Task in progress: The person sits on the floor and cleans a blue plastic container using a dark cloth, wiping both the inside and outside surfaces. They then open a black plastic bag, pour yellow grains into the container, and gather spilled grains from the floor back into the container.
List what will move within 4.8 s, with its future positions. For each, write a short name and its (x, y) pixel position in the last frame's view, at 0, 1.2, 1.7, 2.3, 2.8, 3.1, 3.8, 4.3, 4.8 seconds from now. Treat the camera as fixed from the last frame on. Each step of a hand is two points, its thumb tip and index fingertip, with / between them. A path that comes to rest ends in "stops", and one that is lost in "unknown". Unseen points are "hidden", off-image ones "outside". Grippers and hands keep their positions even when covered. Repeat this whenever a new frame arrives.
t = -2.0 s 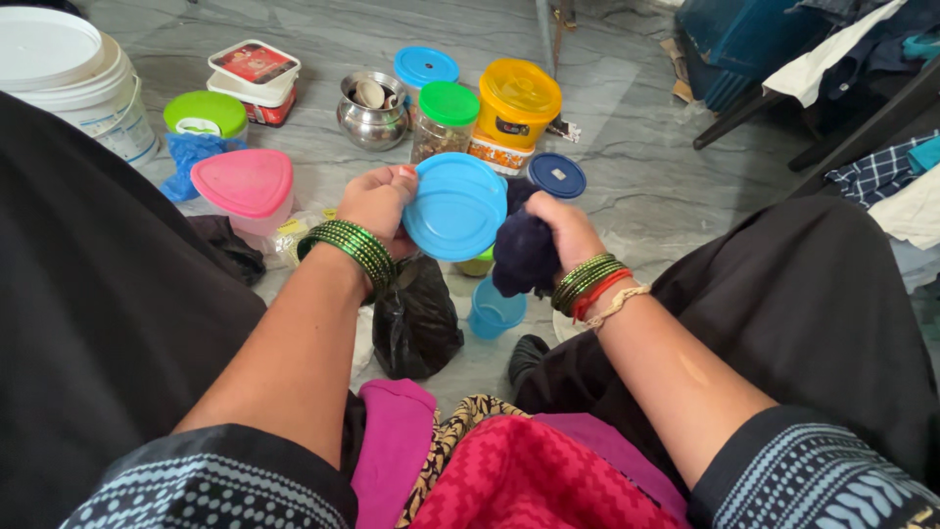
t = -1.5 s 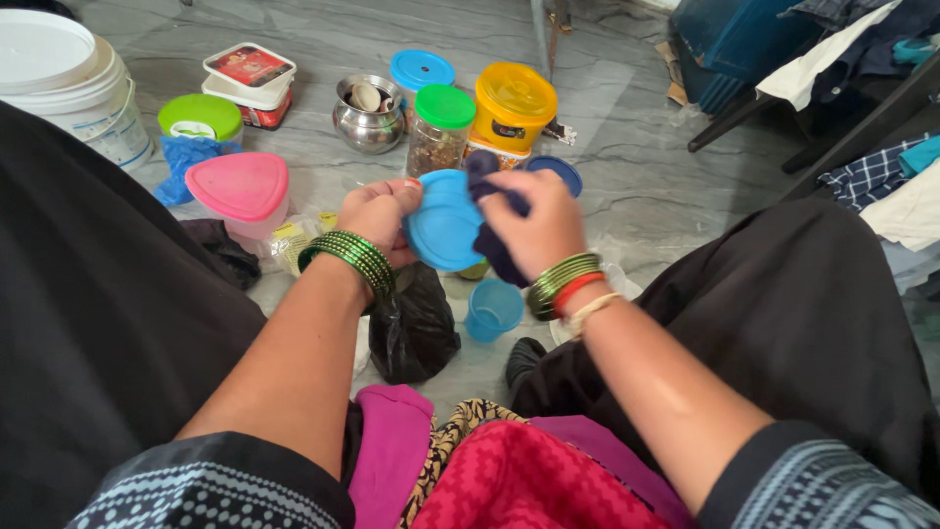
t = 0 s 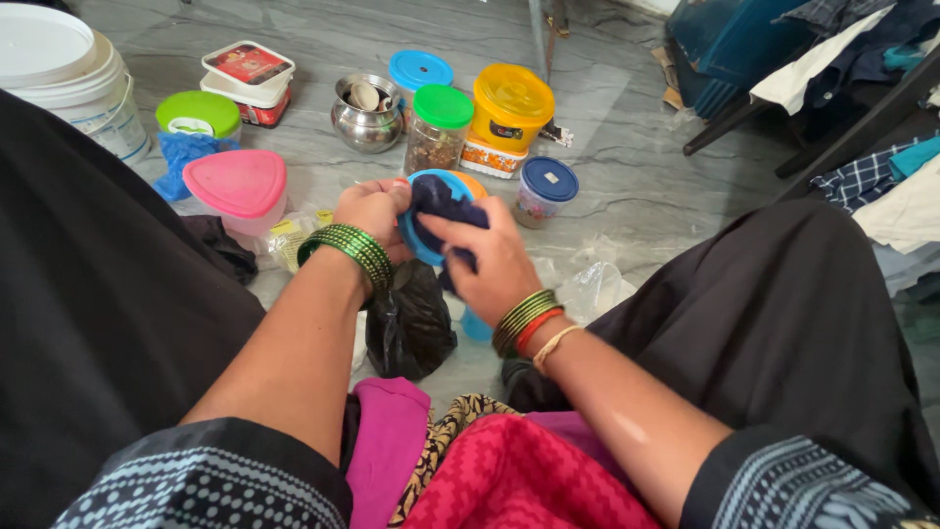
round blue plastic lid: (430, 217) (428, 193) (258, 214) (294, 226) (320, 277) (339, 301) stops
dark navy cloth: (445, 216) (525, 232) (411, 291) (358, 280) (318, 272) stops
black plastic bag: (408, 326) (408, 326) (408, 326) (408, 326) (405, 310) (402, 333) (492, 257) (485, 305) (502, 304)
left hand: (407, 183)/(415, 183) (387, 184)/(394, 176) (216, 214)/(206, 213) (256, 221)/(254, 231) (297, 280)/(298, 284) (304, 294)/(301, 298) (432, 278)/(441, 280) (444, 296)/(469, 304) (464, 304)/(483, 332)
right hand: (454, 251)/(431, 215) (544, 200)/(505, 213) (420, 251)/(405, 257) (423, 238)/(423, 214) (418, 260)/(424, 257) (435, 273)/(432, 271) (553, 167)/(540, 174) (572, 222)/(564, 224) (574, 203)/(571, 198)

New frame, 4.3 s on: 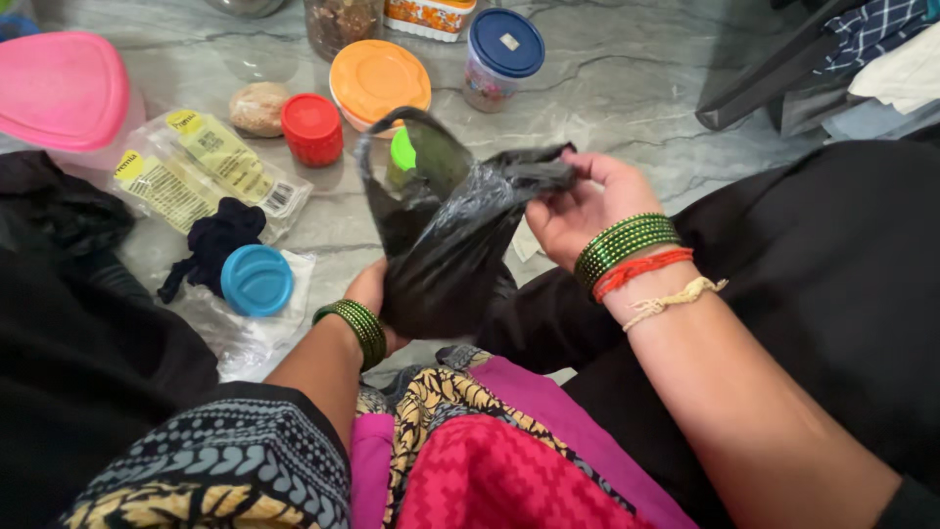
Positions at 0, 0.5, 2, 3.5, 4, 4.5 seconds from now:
black plastic bag: (448, 242) (469, 239) (479, 242) (484, 230) stops
left hand: (396, 256)/(431, 260) (424, 261)/(451, 291) (456, 273)/(458, 293) (448, 266)/(461, 286) (456, 262)/(477, 271) (457, 266)/(481, 265)
right hand: (571, 153)/(558, 156) (572, 122)/(568, 114) (558, 165)/(554, 156) (569, 162)/(564, 157) (552, 174)/(547, 162) (529, 179)/(523, 173)

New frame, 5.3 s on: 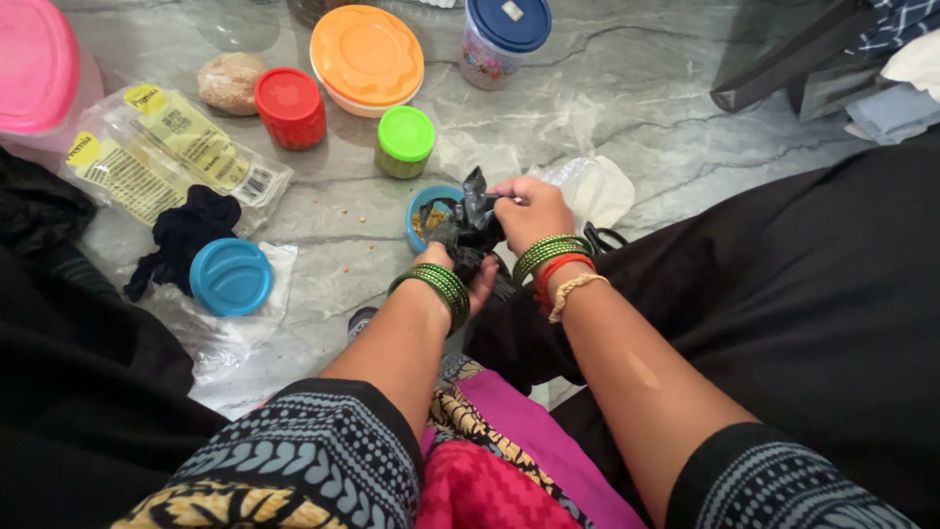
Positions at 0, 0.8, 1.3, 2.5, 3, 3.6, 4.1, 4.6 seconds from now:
black plastic bag: (472, 225) (464, 220) (472, 211) (476, 205) (479, 210) (486, 233) (485, 225) (480, 225)
left hand: (447, 242)/(482, 249) (440, 227)/(480, 245) (444, 208)/(481, 226) (477, 212)/(448, 216) (489, 219)/(463, 216) (483, 225)/(473, 220) (490, 219)/(471, 219) (489, 216)/(469, 218)
right hand: (500, 205)/(494, 194) (491, 221)/(479, 202) (494, 214)/(484, 201) (512, 231)/(499, 208) (519, 190)/(505, 209) (504, 206)/(487, 218) (505, 199)/(494, 211) (496, 195)/(484, 208)

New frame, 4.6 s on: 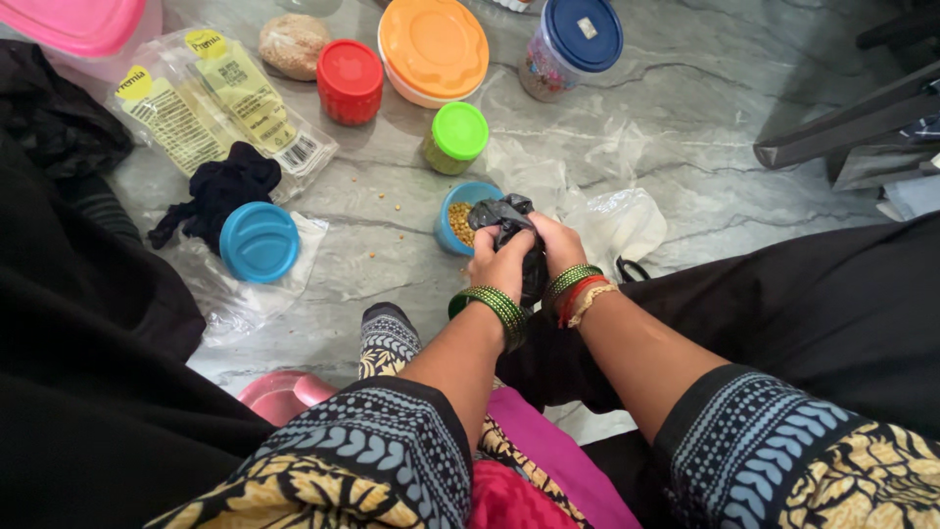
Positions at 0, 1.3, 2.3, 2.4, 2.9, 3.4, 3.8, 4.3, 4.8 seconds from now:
black plastic bag: (514, 238) (535, 248) (512, 214) (497, 209) (489, 226) (488, 212) (494, 213) (493, 202) (511, 197)
left hand: (530, 234)/(505, 230) (518, 326)/(528, 292) (512, 251)/(486, 213) (498, 232)/(468, 203) (489, 210)/(452, 211) (470, 200)/(453, 198) (484, 178)/(464, 183) (462, 226)/(446, 183) (480, 179)/(480, 170)
right hand: (535, 212)/(519, 222) (557, 229)/(546, 235) (526, 184)/(511, 191) (509, 193)/(500, 200) (493, 215)/(494, 210) (497, 203)/(509, 196) (511, 206)/(510, 166) (530, 194)/(520, 163) (526, 190)/(538, 135)

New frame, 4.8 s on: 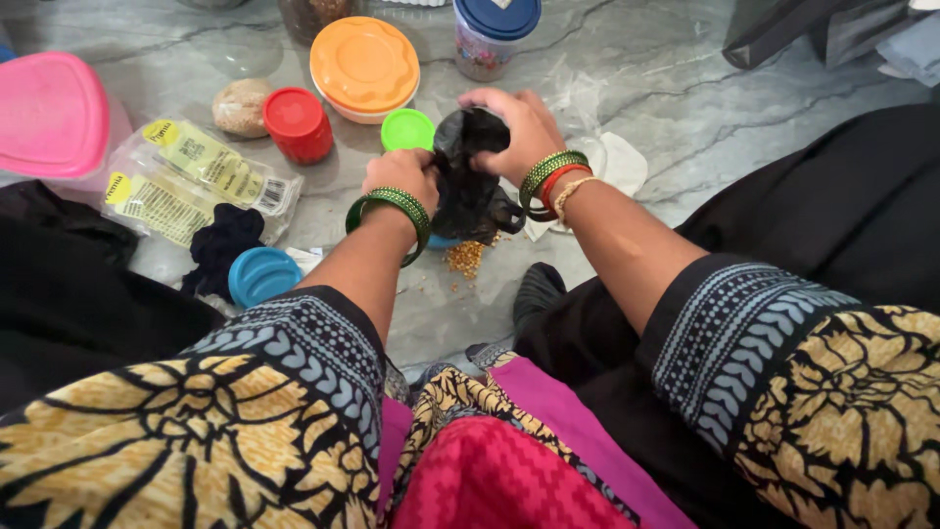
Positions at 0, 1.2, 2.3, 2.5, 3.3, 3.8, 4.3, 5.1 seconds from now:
black plastic bag: (468, 176) (478, 178) (480, 174) (482, 171) (383, 110) (460, 87) (297, 95) (491, 120)
left hand: (434, 169)/(434, 160) (433, 221)/(416, 214) (449, 221)/(409, 191) (447, 220)/(417, 191) (374, 135)/(391, 126) (429, 99)/(424, 83) (286, 58)/(295, 56) (483, 113)/(477, 119)
right hand: (479, 165)/(472, 109) (511, 111)/(495, 98) (512, 117)/(488, 95) (514, 106)/(492, 85) (576, 77)/(579, 47) (545, 76)/(533, 84) (517, 148)/(517, 145) (490, 142)/(477, 140)

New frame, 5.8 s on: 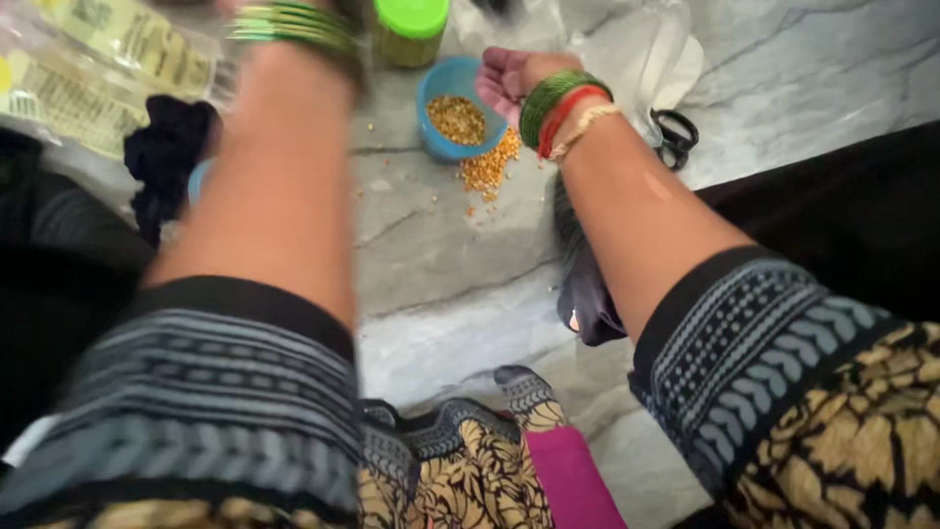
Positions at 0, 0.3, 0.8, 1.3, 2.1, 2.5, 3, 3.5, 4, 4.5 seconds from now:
black plastic bag: (215, 17) (34, 0) (93, 59) outside (104, 47) stops
clear plastic bag: (643, 62) (643, 62) (643, 62) (678, 74) (646, 21) (657, 49) stops
white paper tissue: (580, 153) (580, 153) (580, 153) (580, 153) (580, 153) (574, 140) (584, 113) (591, 111) (588, 94) (608, 120)
left hand: outside outside/(36, 4) (33, 14)/(64, 12) outside (303, 29)/(311, 36) (298, 28)/(304, 30) (372, 55)/(372, 55) (414, 129)/(407, 133) (411, 122)/(403, 122) (413, 118)/(410, 118)
right hand: (505, 97)/(486, 64) (492, 105)/(475, 90) (531, 103)/(507, 70) (605, 54)/(591, 28) (630, 95)/(624, 71) (593, 129)/(582, 117) (596, 117)/(593, 105) (584, 108)/(585, 97) (577, 108)/(579, 102) (576, 148)/(579, 144)

